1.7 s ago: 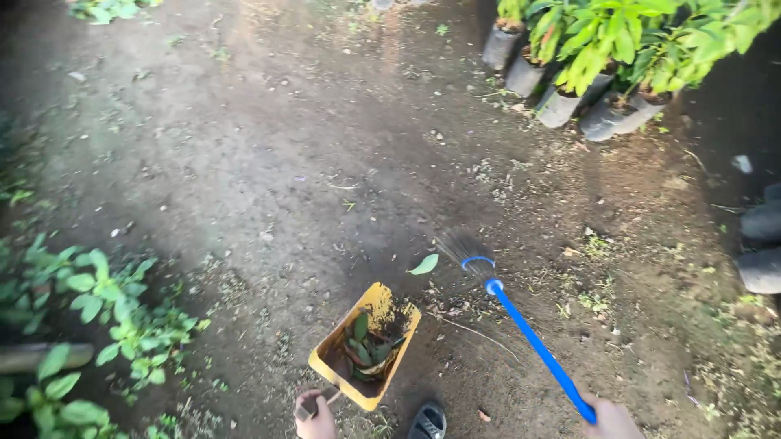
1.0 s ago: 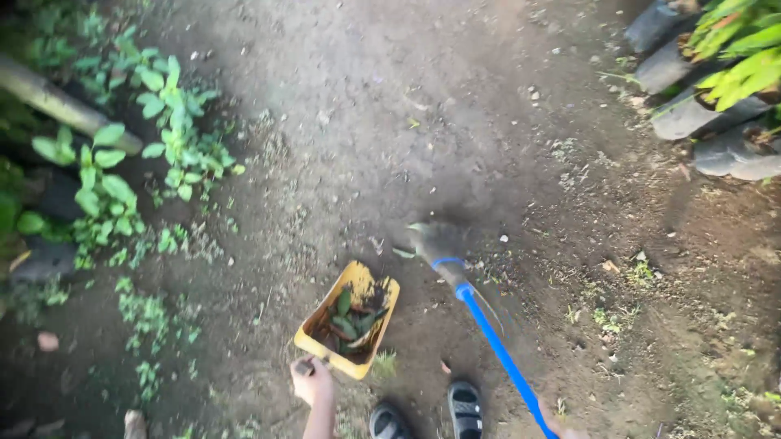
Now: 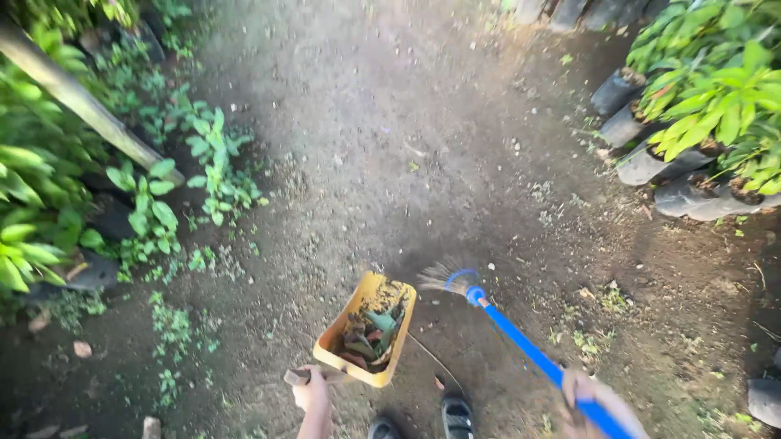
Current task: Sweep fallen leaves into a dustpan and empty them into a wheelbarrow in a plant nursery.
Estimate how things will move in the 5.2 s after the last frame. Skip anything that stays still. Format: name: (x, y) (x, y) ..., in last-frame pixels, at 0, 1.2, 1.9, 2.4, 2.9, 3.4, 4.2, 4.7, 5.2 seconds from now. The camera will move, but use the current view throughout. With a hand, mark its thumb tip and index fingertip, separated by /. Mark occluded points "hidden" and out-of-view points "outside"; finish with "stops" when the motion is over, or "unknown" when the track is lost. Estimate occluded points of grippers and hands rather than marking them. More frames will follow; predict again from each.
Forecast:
yellow dustpan with wooden handle: (366, 329) (358, 171) (323, 111) (324, 178) (295, 143) (262, 61) outside outside outside
blue-handled broom: (506, 324) (466, 106) (411, 35) (426, 91) (364, 40) outside outside outside outside
left hand: (313, 358)/(310, 363) (311, 181)/(307, 185) (273, 120)/(271, 122) (268, 194)/(266, 195) (240, 160)/(237, 162) (215, 67)/(212, 74) outside outside outside
right hand: (575, 353)/(568, 373) (461, 99)/(478, 118) (416, 17)/(429, 37) (424, 75)/(441, 90) (361, 29)/(378, 46) outside outside outside outside

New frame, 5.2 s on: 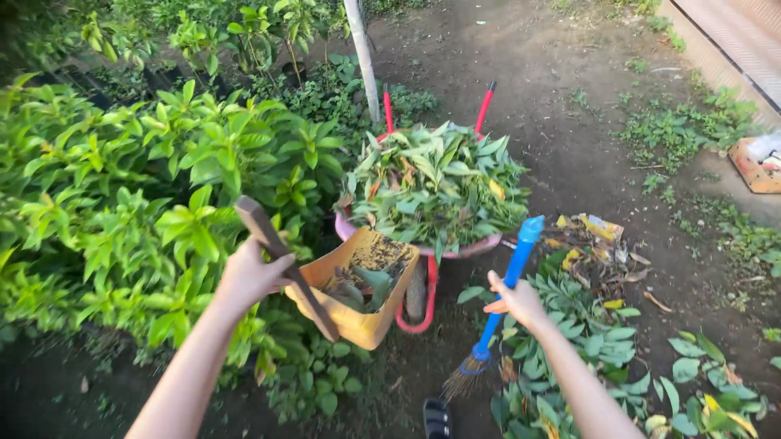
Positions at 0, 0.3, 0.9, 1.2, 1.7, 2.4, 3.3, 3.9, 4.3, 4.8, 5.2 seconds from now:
yellow dustpan with wooden handle: (355, 288) (376, 228) (383, 186) (392, 170) (407, 181) (412, 173) (388, 131) (392, 189) (401, 196) (374, 186) (377, 189)
blue-handled broom: (497, 315) (482, 256) (476, 225) (463, 129) (463, 129) (463, 129) (463, 129) (463, 129) (463, 129) (456, 217) (498, 260)
left hand: (293, 258)/(277, 252) (307, 194)/(292, 186) (338, 146)/(331, 138) (380, 134)/(371, 127) (388, 170)/(378, 166) (406, 168)/(396, 161) (379, 154)/(378, 134) (368, 147)/(352, 124) (392, 138)/(381, 131) (354, 140)/(344, 136) (340, 150)/(332, 149)
right hand: (493, 276)/(493, 292) (480, 223)/(483, 230) (472, 199)/(499, 190) (378, 184)/(397, 150) (416, 108)/(412, 122) (493, 72)/(500, 74) (522, 66)/(511, 75) (379, 125)/(383, 127) (406, 170)/(402, 148) (469, 196)/(471, 198) (504, 270)/(506, 273)

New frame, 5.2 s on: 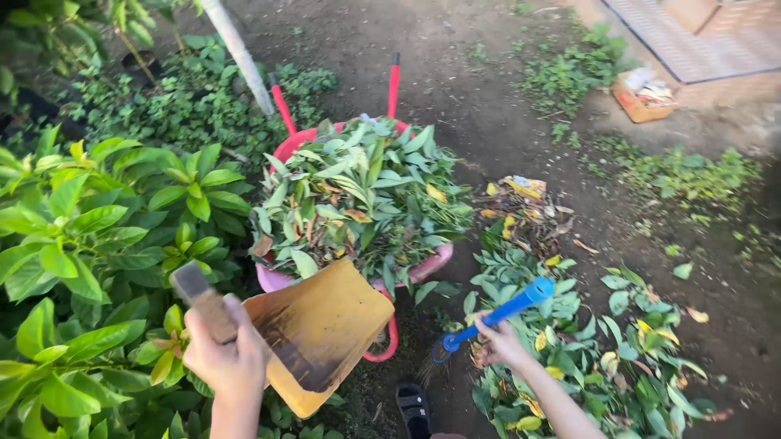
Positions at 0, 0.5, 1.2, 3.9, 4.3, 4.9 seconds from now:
yellow dustpan with wooden handle: (317, 332) (378, 308) (405, 408) outside outside outside
blue-handled broom: (478, 328) (517, 390) (624, 432) hidden hidden (478, 368)
left hand: (235, 297)/(220, 300) (289, 286)/(292, 293) (362, 389)/(350, 383) outside outside outside
right hand: (478, 322)/(478, 319) (506, 379)/(510, 390) outside unknown

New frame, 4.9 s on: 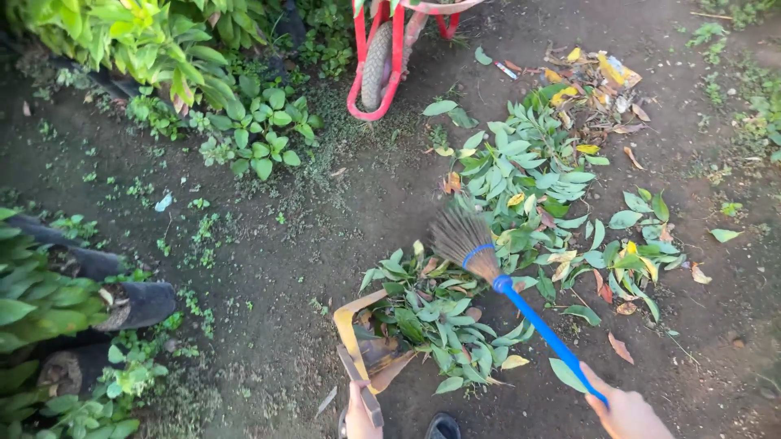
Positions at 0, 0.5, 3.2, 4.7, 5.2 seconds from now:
yellow dustpan with wooden handle: (378, 340) (377, 356) (351, 366) (346, 344) (349, 375)
blue-handled broom: (522, 307) (454, 315) (502, 395) outside outside
left hand: (372, 400)/(362, 377) (370, 407)/(365, 398) (303, 405)/(300, 398) (310, 371)/(310, 363) (304, 377)/(305, 373)
right hand: (587, 395)/(578, 356) (527, 360)/(498, 331) outside outside outside

